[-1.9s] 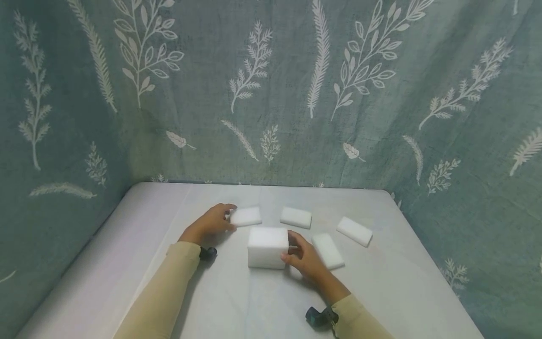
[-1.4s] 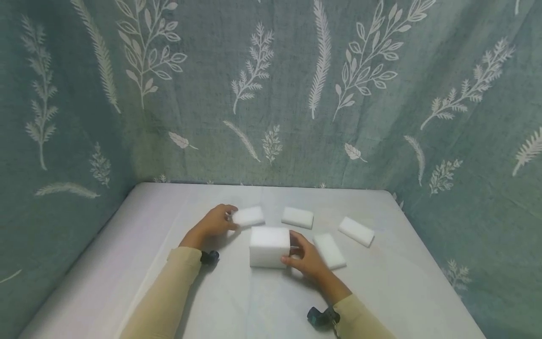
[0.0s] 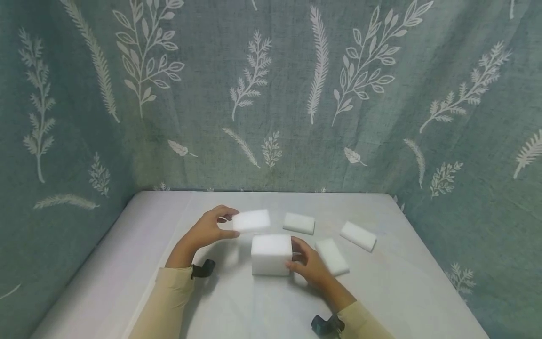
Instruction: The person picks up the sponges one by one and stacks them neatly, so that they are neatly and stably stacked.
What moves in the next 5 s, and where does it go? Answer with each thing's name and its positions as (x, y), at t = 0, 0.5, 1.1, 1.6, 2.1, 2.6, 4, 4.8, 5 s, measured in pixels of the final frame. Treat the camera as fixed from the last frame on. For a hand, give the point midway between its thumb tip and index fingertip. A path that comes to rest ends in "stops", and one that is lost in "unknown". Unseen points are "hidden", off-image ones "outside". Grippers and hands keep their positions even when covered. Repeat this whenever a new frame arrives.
white rectangular sponge: (252, 220) (257, 225) (266, 235) (272, 239) stops
left hand: (234, 223) (237, 227) (246, 235) (251, 238) stops
right hand: (281, 249) (280, 248) (280, 249) (280, 249) (280, 249) (280, 249) (300, 249) (320, 255) (321, 257)

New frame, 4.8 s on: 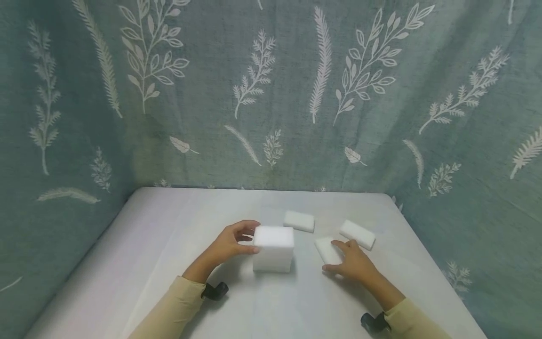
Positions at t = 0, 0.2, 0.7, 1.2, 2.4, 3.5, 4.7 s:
white rectangular sponge: (329, 252) (329, 252) (327, 243) (321, 226) (310, 216) (286, 226) (276, 231)
right hand: (320, 252) (321, 254) (325, 243) (321, 230) (310, 219) (286, 228) (277, 232)

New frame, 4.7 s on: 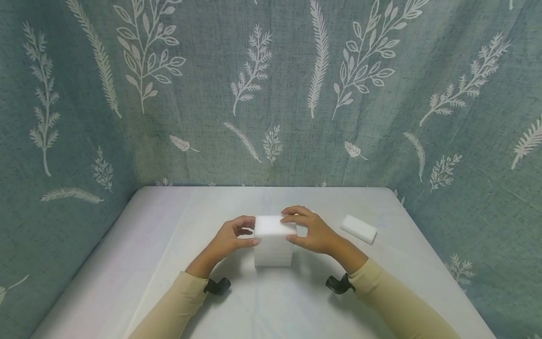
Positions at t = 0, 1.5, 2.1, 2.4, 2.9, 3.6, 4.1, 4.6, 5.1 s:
white rectangular sponge: hidden hidden (301, 218) (301, 218) (299, 218) (300, 210) (296, 206) (298, 206) (289, 210)
right hand: (276, 228) (282, 219) (297, 215) (297, 217) (295, 218) (297, 212) (294, 208) (295, 208) (287, 211)

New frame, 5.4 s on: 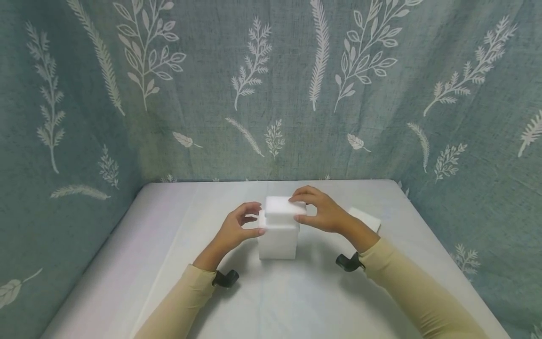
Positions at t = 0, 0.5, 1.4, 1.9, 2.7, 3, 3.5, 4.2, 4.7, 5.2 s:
white rectangular sponge: (285, 207) (279, 213) stops
right hand: (285, 209) (278, 215) (279, 217) (278, 218) (278, 218) (278, 218) (282, 219) (313, 219) (331, 223) (349, 217)

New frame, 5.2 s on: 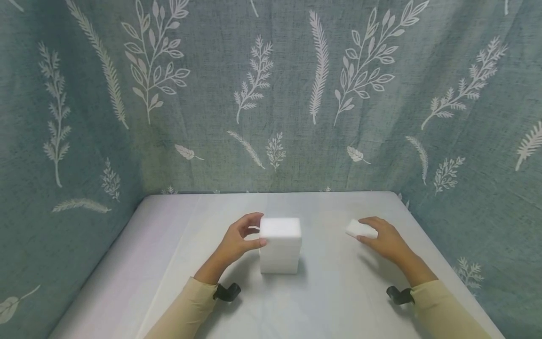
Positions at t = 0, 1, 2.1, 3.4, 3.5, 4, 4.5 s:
white rectangular sponge: (362, 231) (365, 234) (360, 227) (300, 200) (298, 200) (285, 205) (277, 212)
right hand: (351, 228) (367, 239) (363, 230) (313, 208) (310, 208) (298, 213) (288, 218)

